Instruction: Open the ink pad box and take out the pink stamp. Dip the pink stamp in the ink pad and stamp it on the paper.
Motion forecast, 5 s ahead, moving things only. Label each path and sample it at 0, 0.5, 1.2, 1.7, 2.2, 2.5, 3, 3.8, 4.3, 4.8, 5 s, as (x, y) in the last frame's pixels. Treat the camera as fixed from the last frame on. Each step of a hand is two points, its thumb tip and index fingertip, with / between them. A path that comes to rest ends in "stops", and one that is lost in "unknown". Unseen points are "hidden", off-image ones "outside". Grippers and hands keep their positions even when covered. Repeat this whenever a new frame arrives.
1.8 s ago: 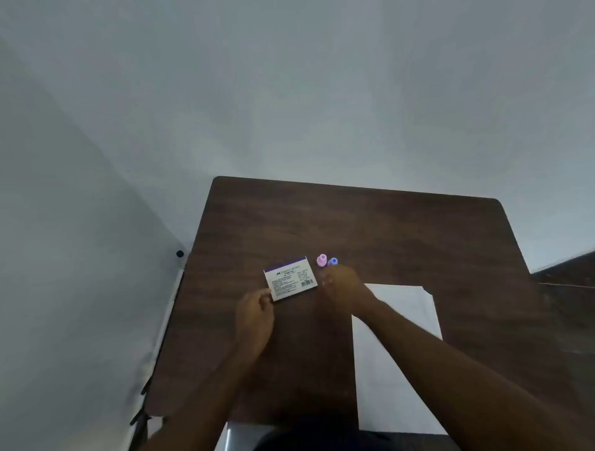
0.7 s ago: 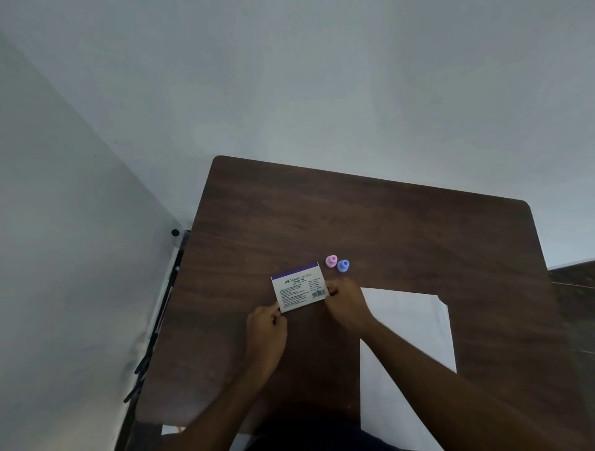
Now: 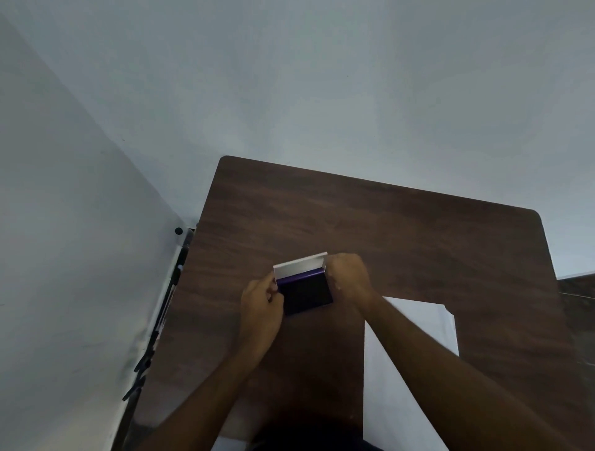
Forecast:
purple ink pad box with white lid: (304, 285) (300, 275) (302, 272) stops
pink stamp: (338, 266) (338, 266) (338, 266) (335, 266) (344, 268) (346, 273) (342, 284) (337, 285) (326, 286) (330, 283) (332, 281)
pink stamp cap: hidden hidden hidden hidden (336, 269) (336, 274) (331, 284) (321, 286) (284, 302) (257, 305) (257, 307)
left hand: (276, 292)/(284, 283) (275, 278)/(272, 257) (287, 279)/(290, 262) (289, 290)/(296, 276) (311, 282)/(315, 273) (328, 274)/(329, 272) (333, 288)/(331, 279) (327, 291)/(323, 278) (286, 311)/(284, 294) (260, 307)/(254, 299) (260, 309)/(251, 302)
right hand: (329, 265)/(324, 272) (317, 252)/(312, 254) (340, 265)/(345, 260) (331, 274)/(336, 267) (340, 265)/(342, 268) (342, 271)/(345, 268) (339, 285)/(340, 280) (338, 284)/(336, 279) (333, 288)/(323, 281) (339, 287)/(321, 279) (339, 284)/(322, 277)

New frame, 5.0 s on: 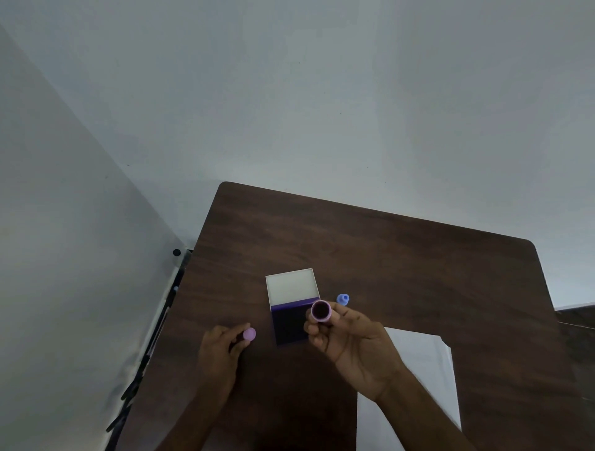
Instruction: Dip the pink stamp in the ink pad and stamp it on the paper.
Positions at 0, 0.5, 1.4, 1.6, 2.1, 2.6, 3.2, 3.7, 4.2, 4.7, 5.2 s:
pink stamp: (322, 312) (319, 313) (312, 314) (316, 317) (308, 318) (308, 318) (318, 318) (383, 336) (370, 334) stops
left hand: (251, 337)/(243, 329) (306, 326)/(303, 293) (316, 327)/(304, 304) (296, 339)/(283, 304) (307, 345)/(294, 299) (305, 341)/(294, 300) (315, 344)/(303, 306) (367, 367)/(367, 338) (373, 374)/(366, 349) (366, 384)/(360, 356) (360, 389)/(356, 360)
right hand: (329, 315)/(312, 307) (323, 315)/(303, 310) (317, 315)/(304, 312) (312, 316)/(316, 319) (299, 327)/(312, 312) (298, 326)/(316, 317) (316, 317)/(318, 321) (379, 332)/(382, 342) (370, 330)/(372, 334) stops

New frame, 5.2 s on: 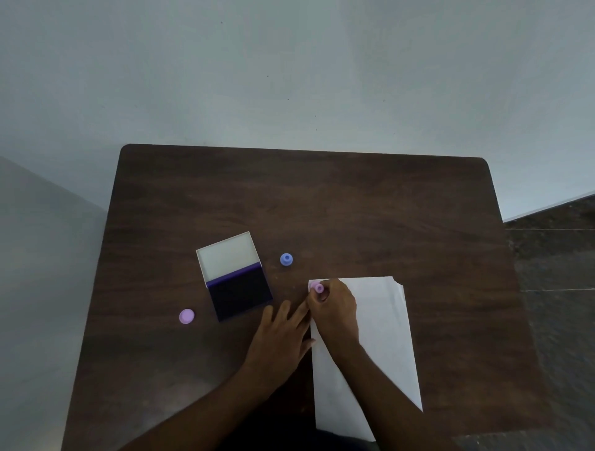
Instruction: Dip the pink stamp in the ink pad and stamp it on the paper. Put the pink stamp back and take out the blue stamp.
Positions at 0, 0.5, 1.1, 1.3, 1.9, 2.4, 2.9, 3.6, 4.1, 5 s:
pink stamp: (318, 288) (317, 286) (317, 285) (317, 286) (338, 299) (337, 298) (287, 293) (220, 300) (218, 301) (222, 310)
pink stamp cap: (187, 316) (187, 316) (187, 316) (187, 316) (187, 316) (187, 316) (187, 316) (189, 314) (189, 313) (201, 319)
left hand: (313, 345)/(308, 317) (316, 338)/(309, 308) (315, 335)/(309, 308) (314, 337)/(309, 312) (318, 334)/(315, 298) (311, 321)/(311, 302) (232, 315)/(233, 303) (193, 320)/(182, 308) (189, 318)/(189, 308) (194, 325)/(201, 311)
right hand: (315, 287)/(324, 286) (314, 283)/(322, 286) (312, 282)/(320, 285) (313, 281)/(320, 286) (332, 296)/(340, 303) (329, 294)/(338, 301) (279, 293)/(287, 290) (213, 303)/(223, 296) (209, 303)/(220, 297) (221, 314)/(223, 305)

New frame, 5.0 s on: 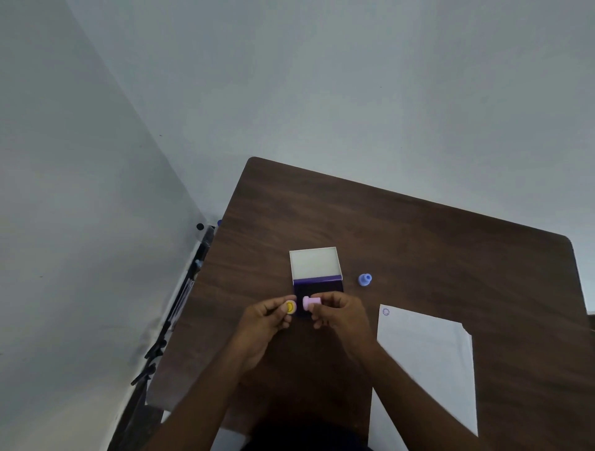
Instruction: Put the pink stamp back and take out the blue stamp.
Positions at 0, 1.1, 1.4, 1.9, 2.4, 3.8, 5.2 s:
pink stamp: (311, 303) (306, 303) (305, 302) (314, 303) (363, 298) hidden hidden
pink stamp cap: (290, 307) (298, 303) (296, 302) (305, 303) (354, 299) hidden hidden
left hand: (288, 308)/(295, 299) (297, 304)/(301, 295) (297, 309)/(296, 292) (306, 310)/(304, 292) (332, 300)/(334, 291) (352, 293)/(351, 280) (357, 292)/(356, 276)
right hand: (310, 307)/(312, 300) (306, 310)/(308, 302) (303, 310)/(305, 298) (311, 310)/(315, 299) (356, 294)/(361, 296) (363, 279)/(367, 277) (366, 285)/(361, 285)

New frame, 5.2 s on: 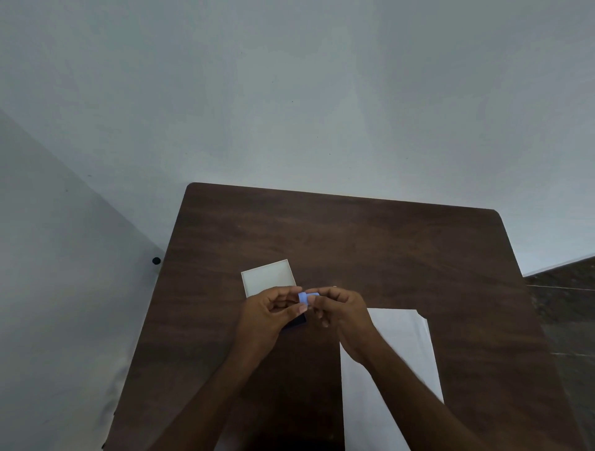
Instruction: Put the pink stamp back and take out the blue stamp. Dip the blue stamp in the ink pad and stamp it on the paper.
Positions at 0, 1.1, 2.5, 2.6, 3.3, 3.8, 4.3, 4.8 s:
blue stamp: (311, 298) (277, 308) (273, 307) (272, 307) (271, 305) (275, 310) (288, 306) (287, 306)
blue stamp cap: (302, 299) (234, 324) hidden hidden hidden hidden hidden hidden
left hand: (303, 304)/(300, 288) (239, 331)/(234, 315) (276, 321)/(262, 296) (275, 319)/(262, 296) (271, 312)/(258, 294) (277, 325)/(263, 307) (281, 339)/(263, 297) (279, 336)/(263, 299)
right hand: (311, 295)/(307, 296) (280, 305)/(275, 309) (276, 306)/(256, 301) (275, 305)/(256, 301) (273, 304)/(255, 300) (277, 311)/(267, 308) (285, 310)/(291, 308) (284, 311)/(292, 303)

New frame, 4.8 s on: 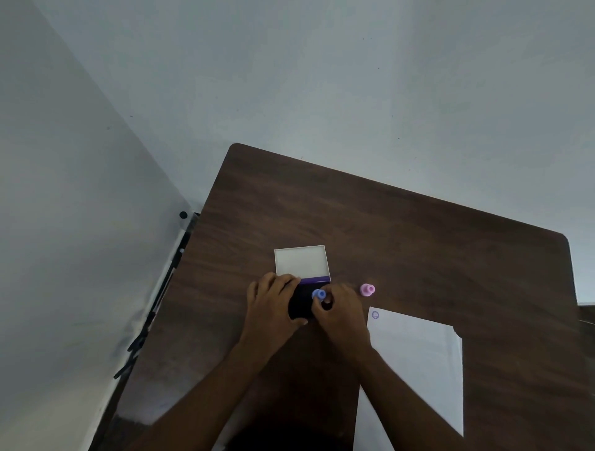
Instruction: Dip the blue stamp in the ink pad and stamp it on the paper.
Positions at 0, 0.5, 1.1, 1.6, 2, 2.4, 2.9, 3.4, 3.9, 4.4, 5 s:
blue stamp: (319, 295) (318, 296) (318, 296) (368, 318) (396, 321) (386, 319) (387, 319) (386, 318) (386, 317) (386, 318) (395, 318)
left hand: (306, 324)/(295, 283) (306, 325)/(295, 282) (306, 324)/(296, 282) (310, 324)/(299, 279) (369, 352)/(377, 333) (361, 348)/(376, 321) stops
right hand: (314, 300)/(322, 292) (313, 299)/(320, 291) (313, 300)/(320, 292) (362, 319)/(369, 323) (390, 319)/(397, 327) (380, 323)/(389, 323) (378, 323)/(388, 321) (376, 319)/(387, 319) (375, 318)/(386, 318) (376, 318)/(386, 318) (389, 318)/(398, 321)

